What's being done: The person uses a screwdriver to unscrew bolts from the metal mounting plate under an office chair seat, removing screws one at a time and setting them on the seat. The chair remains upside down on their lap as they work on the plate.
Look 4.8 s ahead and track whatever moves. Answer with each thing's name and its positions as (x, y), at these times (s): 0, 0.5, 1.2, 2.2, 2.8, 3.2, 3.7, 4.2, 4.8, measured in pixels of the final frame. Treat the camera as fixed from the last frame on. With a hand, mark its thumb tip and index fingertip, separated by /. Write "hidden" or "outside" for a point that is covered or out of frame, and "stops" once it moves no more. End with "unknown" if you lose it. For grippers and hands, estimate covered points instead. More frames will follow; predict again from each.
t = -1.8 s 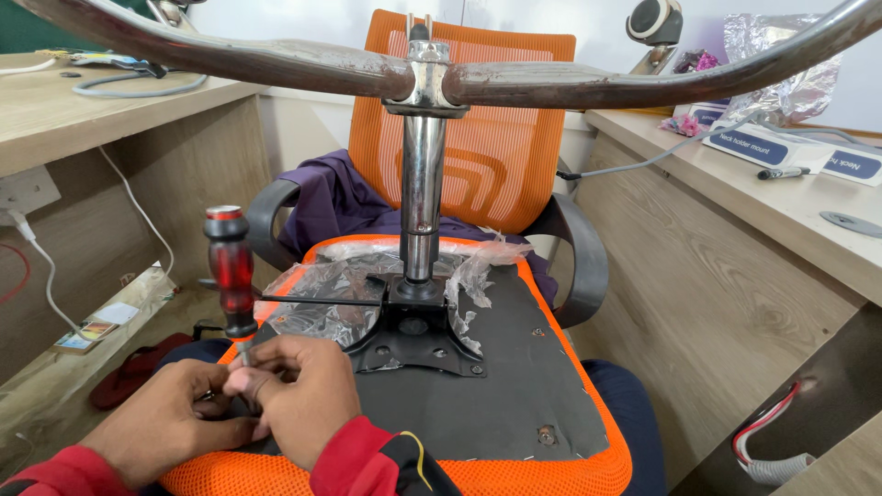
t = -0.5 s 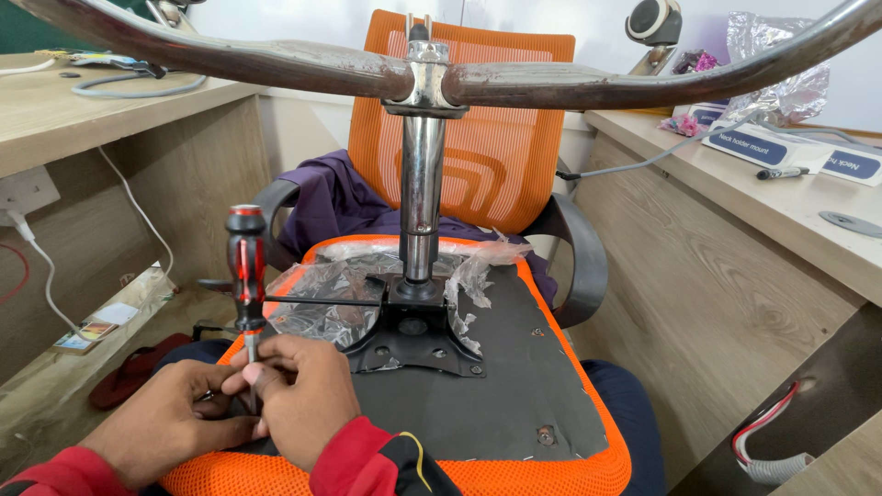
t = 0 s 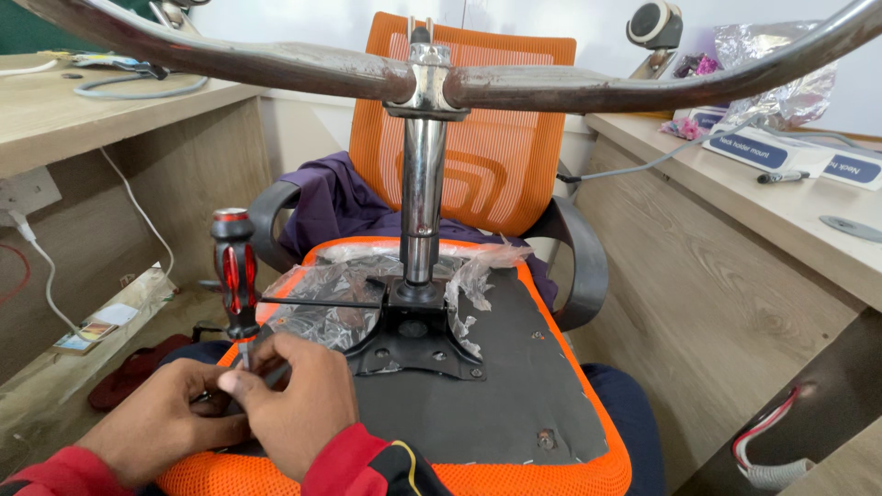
red and black screwdriver: (241, 310) (244, 310) (249, 308) (341, 325) (594, 319) (575, 325) (573, 335) (607, 332) (523, 347)
left hand: (259, 426)/(265, 408) (277, 426)/(255, 428) (272, 427)/(256, 426) (270, 431)/(255, 435) (276, 398)/(258, 413) (273, 372)/(256, 381) (196, 398)/(230, 377) (186, 427)/(166, 434) (360, 355)/(328, 352)
right hand: (230, 380)/(247, 376) (229, 251)/(200, 206) (208, 259)/(244, 216) (308, 355)/(309, 334) (588, 344)/(578, 337) (573, 353)/(566, 354) (570, 360)/(561, 367) (598, 360)/(595, 371) (556, 368)/(554, 351)

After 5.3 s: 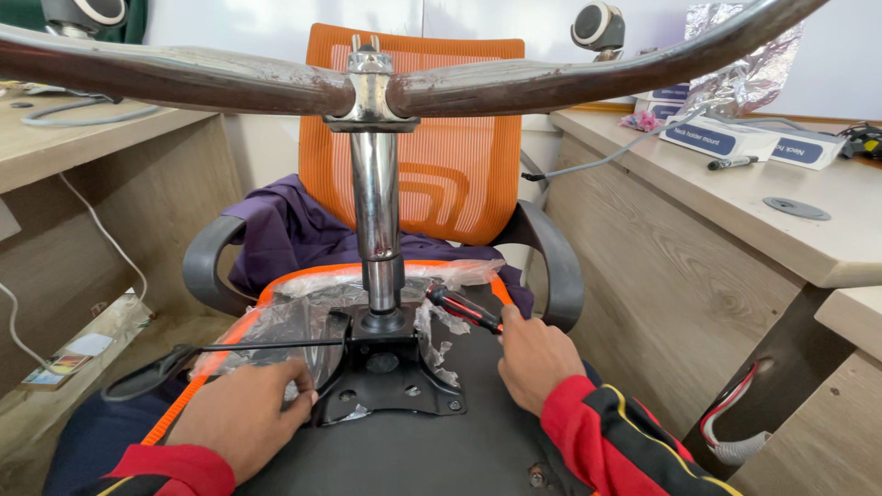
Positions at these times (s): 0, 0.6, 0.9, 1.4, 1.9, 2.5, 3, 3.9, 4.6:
red and black screwdriver: (482, 318) (483, 305) (534, 262) (525, 273) (529, 269) (532, 269) (534, 269) (513, 274) (524, 272)
bunch of metal bolts: hidden hidden hidden hidden hidden hidden (361, 436) (342, 421) (350, 416)
left hand: (310, 401)/(297, 398) (319, 391)/(292, 407) (292, 371)/(291, 383) (296, 387)/(328, 372) (324, 394)/(363, 385) (342, 424)/(381, 407) (354, 443)/(383, 423) (356, 429)/(378, 414) (355, 425)/(376, 403)
right hand: (512, 352)/(516, 330) (503, 325)/(507, 315) (520, 278)/(512, 300) (496, 314)/(502, 304) (512, 313)/(521, 307) (515, 316)/(524, 309) (517, 315)/(525, 309) (505, 318)/(511, 311) (514, 315)/(525, 279)

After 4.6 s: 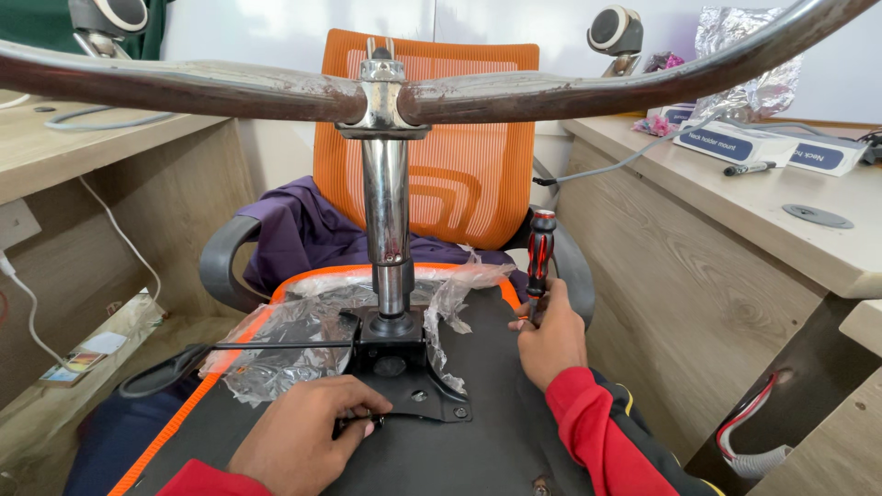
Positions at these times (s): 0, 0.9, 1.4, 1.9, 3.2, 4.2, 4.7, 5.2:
red and black screwdriver: (537, 278) (546, 284) (548, 285) (553, 288) (522, 281) stops
left hand: (366, 427)/(387, 406) (382, 435)/(392, 406) (382, 436)/(391, 402) (381, 438)/(389, 402) (375, 404)/(387, 378) (356, 388)/(351, 340) (371, 411)/(370, 376) (372, 411)/(370, 378)
right hand: (527, 322)/(538, 286) (536, 253)/(559, 241) (539, 220)/(548, 240) (543, 246)/(548, 255) (522, 324)/(517, 319) (515, 321)/(522, 322) (524, 319)/(521, 315) (521, 323)/(516, 314)

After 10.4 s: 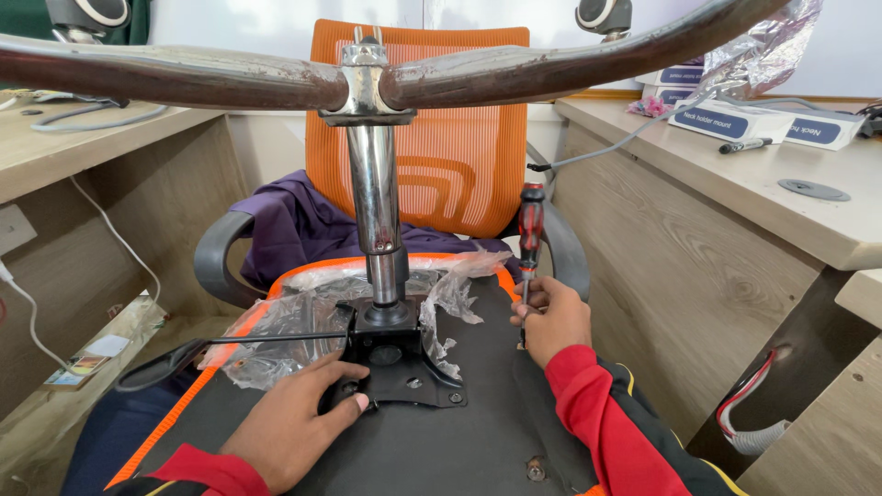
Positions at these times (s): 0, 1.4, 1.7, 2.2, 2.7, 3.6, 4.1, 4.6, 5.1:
left hand: (365, 401)/(362, 370) (368, 399)/(362, 368) (368, 399)/(362, 369) (366, 398)/(360, 367) (364, 400)/(359, 367) (358, 384)/(353, 378) (358, 388)/(345, 338) (362, 391)/(355, 358) (363, 389)/(356, 363)

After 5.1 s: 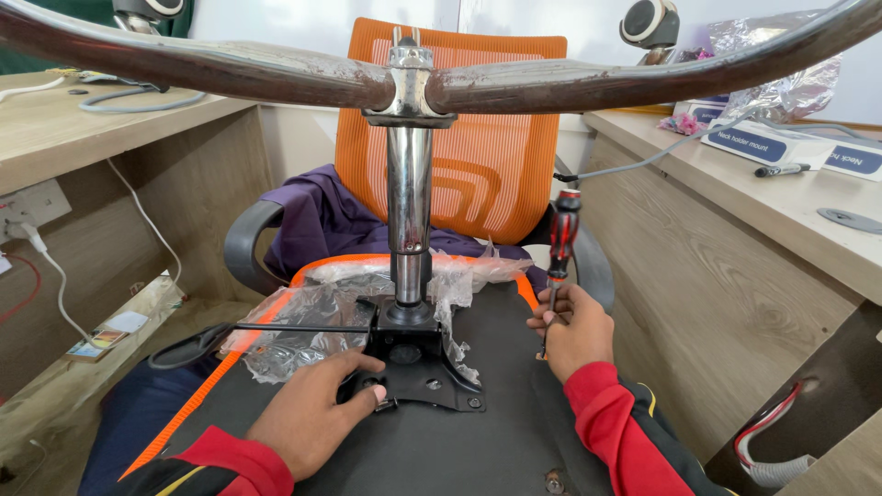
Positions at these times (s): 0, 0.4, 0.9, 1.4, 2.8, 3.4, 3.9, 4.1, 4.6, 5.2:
red and black screwdriver: (557, 269) (553, 270) (550, 280) (516, 286) (390, 341) (483, 302) (491, 312) (484, 315) (488, 320) (518, 300)
left hand: (386, 389)/(379, 362) (385, 391)/(377, 372) (378, 392)/(378, 371) (384, 393)/(378, 372) (412, 454)/(422, 404) (395, 423)/(433, 391) (402, 426)/(424, 372) (403, 433)/(422, 377) (399, 428)/(416, 385) (372, 378)/(357, 383)
right hand: (550, 312)/(541, 299) (536, 315)/(548, 302) (552, 327)/(541, 313) (530, 324)/(522, 326) (410, 396)/(397, 410) (478, 346)/(466, 348) (474, 346)/(466, 349) (462, 353)/(460, 355) (471, 355)/(467, 358) (493, 335)/(486, 339)

